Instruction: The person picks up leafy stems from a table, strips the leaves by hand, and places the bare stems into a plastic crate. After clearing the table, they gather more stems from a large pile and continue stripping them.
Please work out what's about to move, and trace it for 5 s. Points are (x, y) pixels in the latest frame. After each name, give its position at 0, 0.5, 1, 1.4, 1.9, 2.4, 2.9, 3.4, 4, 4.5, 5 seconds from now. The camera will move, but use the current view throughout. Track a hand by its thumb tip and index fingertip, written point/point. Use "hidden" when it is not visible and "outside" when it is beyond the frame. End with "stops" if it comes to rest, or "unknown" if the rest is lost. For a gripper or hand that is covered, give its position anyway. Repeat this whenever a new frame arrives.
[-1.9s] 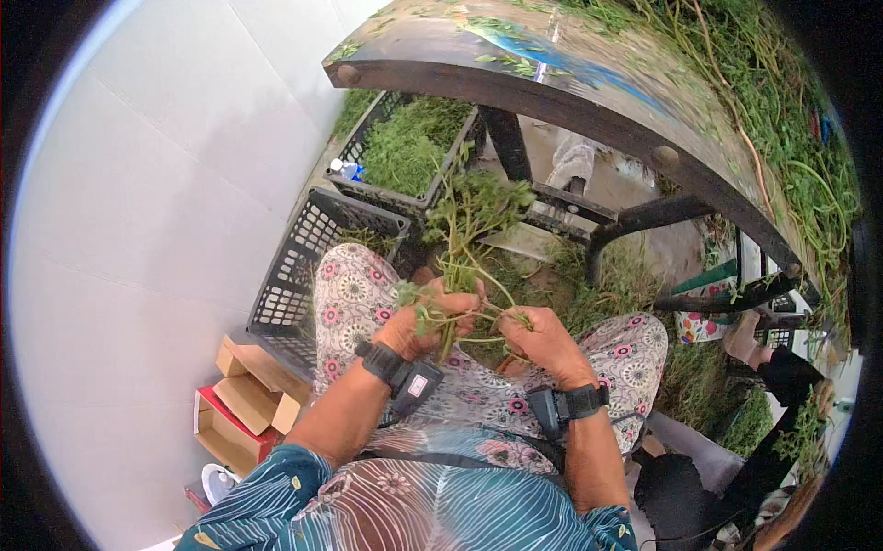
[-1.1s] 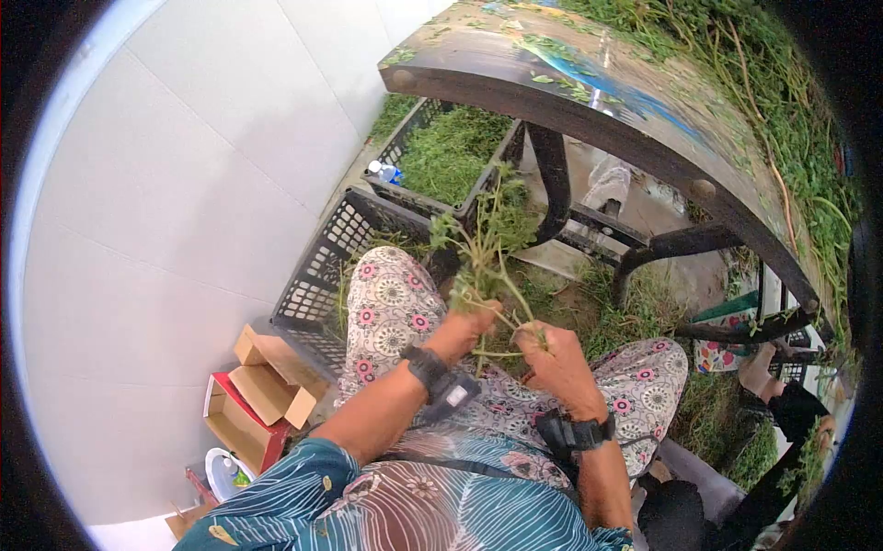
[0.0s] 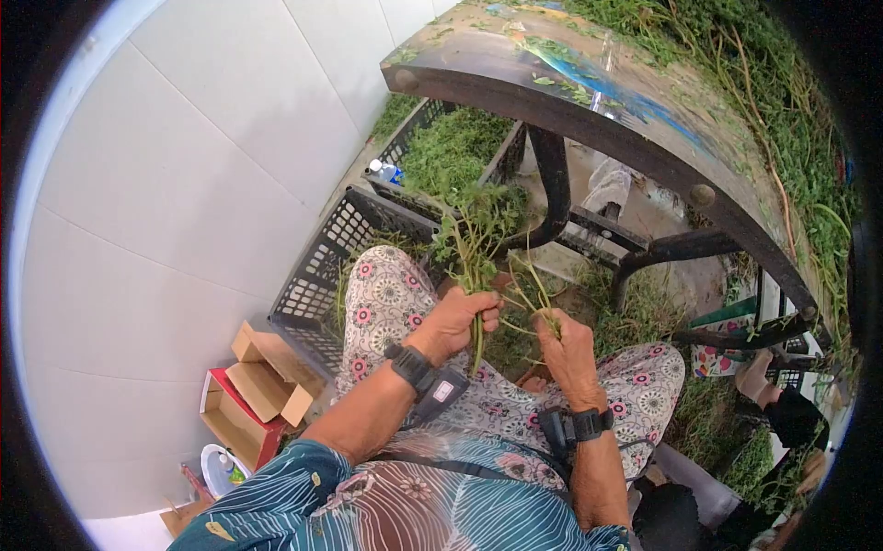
bunch of leafy green stems: (475, 266) (461, 260) (477, 265) (473, 262) (471, 260) (472, 267) (496, 272) (522, 280) (489, 268) (489, 267) (502, 272)
bunch of bare green stems: (541, 307) (525, 315) (532, 316) (535, 315) (540, 313) (605, 343) (598, 335) (584, 330) (577, 328) (572, 327) (564, 323)
left hand: (498, 295)/(502, 287) (481, 286)/(482, 287) (495, 292)/(500, 288) (491, 288)/(493, 285) (491, 300)/(488, 296) (493, 296)/(492, 295) (509, 308)/(512, 306) (525, 331)/(536, 331) (510, 310)/(512, 309) (508, 304)/(511, 303) (515, 311)/(521, 303)
right hand: (540, 319)/(542, 315) (528, 329)/(532, 325) (534, 332)/(534, 328) (540, 328)/(541, 326) (545, 325)/(547, 321) (647, 299)/(635, 302) (635, 297)/(621, 299) (613, 291)/(595, 291) (597, 293)/(580, 299) (580, 296)/(569, 300) (550, 309)/(546, 310)

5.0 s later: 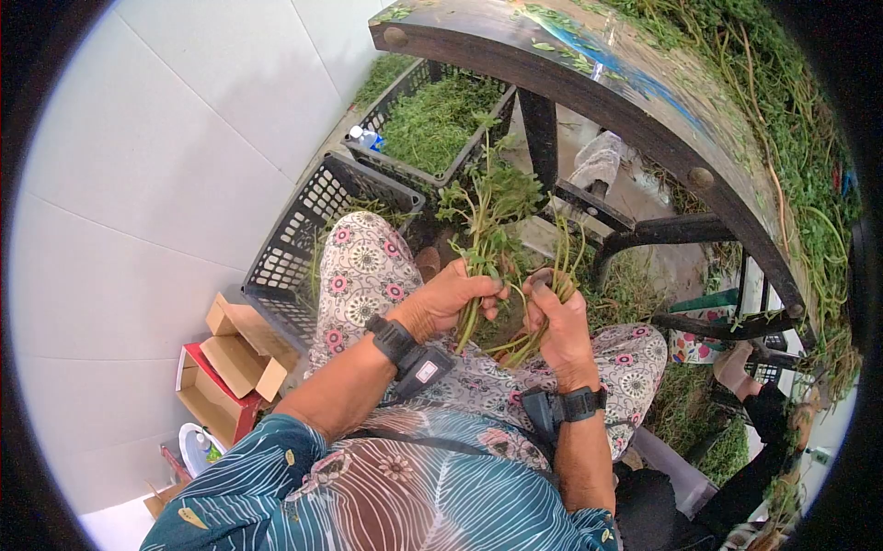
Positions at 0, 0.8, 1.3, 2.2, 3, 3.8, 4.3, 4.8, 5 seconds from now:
bunch of leafy green stems: (487, 241) (485, 240) (491, 243) (484, 243) (450, 237) (453, 232) (498, 240) (515, 258) (497, 247)
bunch of bare green stems: (550, 298) (557, 288) (529, 286) (580, 287) (556, 280) (339, 187) hidden hidden hidden
left hand: (500, 283)/(506, 275) (502, 288)/(503, 292) (502, 295)/(504, 297) (496, 281)/(497, 280) (489, 273)/(491, 289) (491, 274)/(492, 283) (510, 310)/(512, 309) (508, 317)/(519, 301) (503, 303)/(513, 289)
right hand: (537, 282)/(532, 284) (535, 284)/(534, 276) (524, 298)/(526, 288) (569, 272)/(558, 275) (542, 290)/(544, 299) (449, 208)/(473, 141) (506, 278)/(498, 278) (515, 300)/(509, 288) (521, 294)/(518, 281)

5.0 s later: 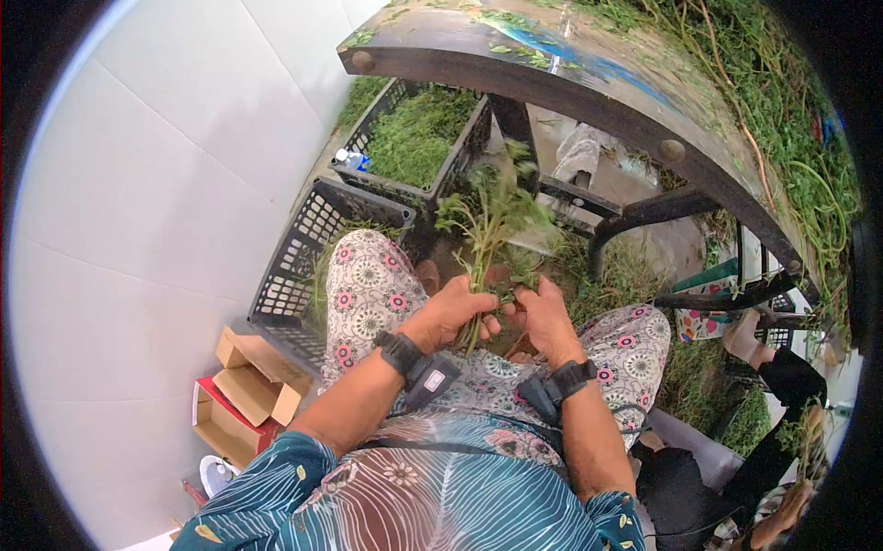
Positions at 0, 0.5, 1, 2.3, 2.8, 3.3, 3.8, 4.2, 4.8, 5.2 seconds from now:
bunch of leafy green stems: (486, 248) (471, 249) (449, 251) (513, 249) (485, 239) (487, 236) (494, 238) (473, 237) (470, 237) (476, 232)
left hand: (498, 300)/(507, 286) (497, 287)/(498, 286) (477, 277)/(479, 283) (501, 285)/(508, 280) (497, 285)/(496, 282) (497, 286)/(495, 280) (497, 293)/(499, 291) (485, 277)/(485, 279) (482, 276)/(479, 280) (488, 279)/(492, 281)
right hand: (516, 290)/(512, 278) (529, 275)/(526, 274) (553, 283)/(553, 276) (516, 280)/(514, 286) (513, 283)/(511, 277) (518, 283)/(522, 274) (530, 275)/(522, 271) (524, 285)/(519, 287) (549, 285)/(553, 269) (571, 264)/(571, 260)

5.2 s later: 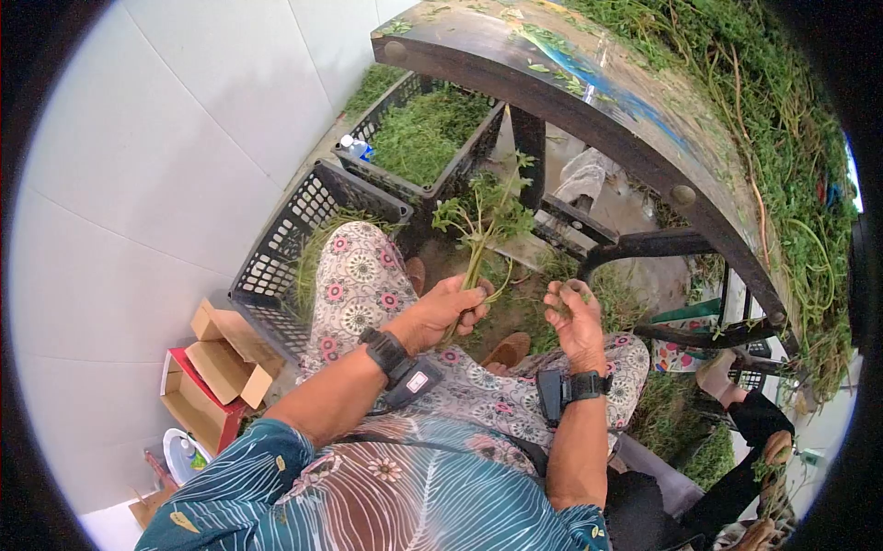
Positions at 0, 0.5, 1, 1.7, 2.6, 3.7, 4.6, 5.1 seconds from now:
bunch of leafy green stems: (479, 242) (484, 249) (476, 255) (468, 241) (462, 245) (505, 260) (484, 257) (491, 261)
left hand: (484, 290)/(487, 292) (487, 287)/(494, 292) (482, 280)/(494, 281) (486, 287)/(493, 279) (479, 273)/(495, 274) (498, 310)/(503, 302) (493, 296)/(495, 299) (491, 308)/(498, 303)
right hand: (566, 286)/(566, 282) (525, 294)/(515, 296) (513, 297)/(500, 301) (500, 300)/(493, 300) (478, 326)/(479, 317) (509, 289)/(512, 289) (524, 298)/(528, 285) (502, 297)/(501, 285)

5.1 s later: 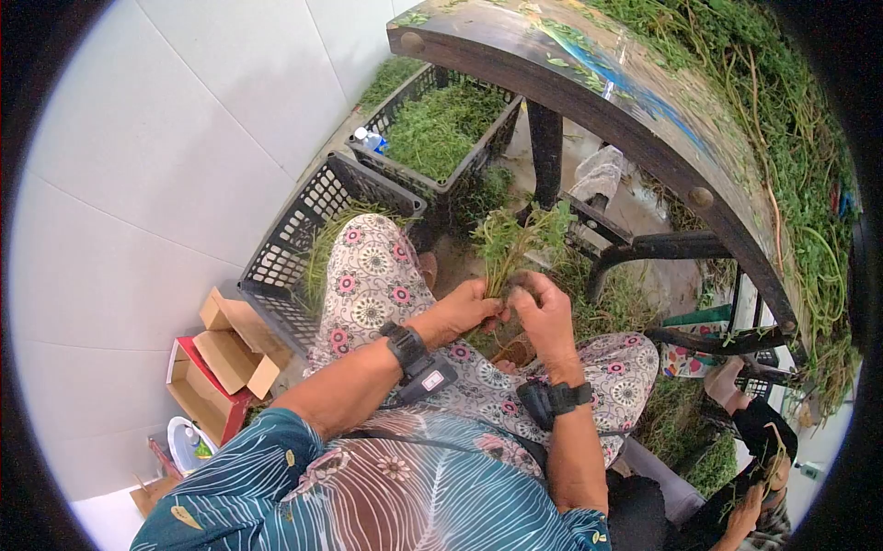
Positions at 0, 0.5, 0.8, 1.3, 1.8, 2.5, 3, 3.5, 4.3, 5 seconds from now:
bunch of leafy green stems: (505, 258) (530, 275) (496, 253) (490, 251) (486, 249) (498, 254) (504, 258) (503, 260) (503, 264) (507, 270)
left hand: (504, 305)/(511, 301) (507, 316)/(514, 313) (505, 289)/(503, 289) (501, 287)/(496, 287) (501, 285)/(497, 286) (508, 298)/(506, 291) (511, 299)/(508, 295) (505, 306)/(499, 303) stops
right hand: (516, 294)/(515, 282) (510, 295)/(512, 286) (535, 292)/(531, 288) (525, 310)/(527, 292) (543, 300)/(537, 284) (526, 303)/(530, 288) (531, 300)/(536, 284) (576, 281)/(569, 277) (593, 286)/(590, 277) (572, 291)/(570, 283)

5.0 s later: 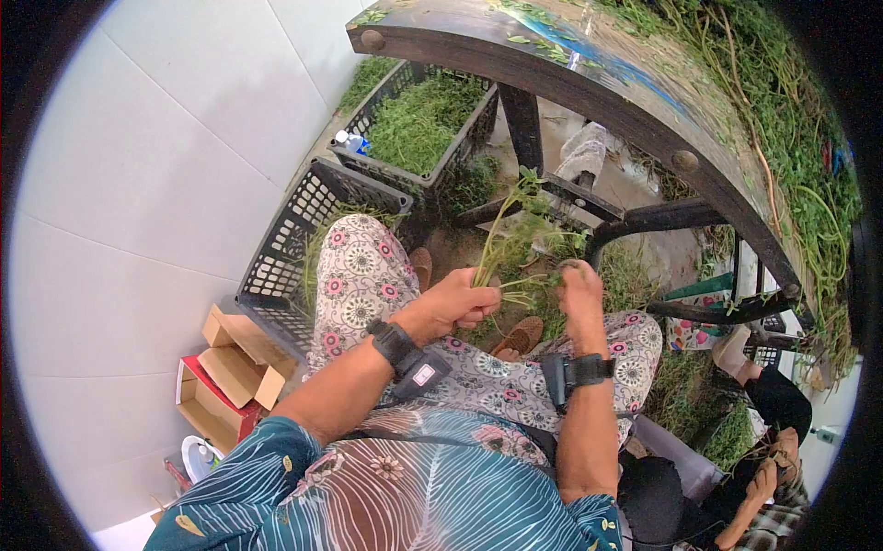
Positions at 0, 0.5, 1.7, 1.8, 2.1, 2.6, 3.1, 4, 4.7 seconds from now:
bunch of leafy green stems: (493, 256) (482, 249) (513, 254) (521, 256) (526, 265) (511, 260) (516, 270) (517, 271) (532, 287)
left hand: (498, 297)/(492, 296) (494, 284)/(489, 283) (503, 292)/(510, 295) (506, 297)/(512, 300) (507, 301)/(514, 305) (495, 284)/(504, 289) (497, 290)/(501, 299) (498, 288)/(502, 297) (510, 308)/(514, 318)
right hand: (565, 272)/(562, 265) (520, 285)/(526, 274) (542, 263)/(544, 265) (535, 265)/(538, 265) (545, 272)/(548, 266) (547, 283)/(544, 275) (543, 292)/(546, 281) (612, 263)/(608, 261) (566, 239)/(563, 231)

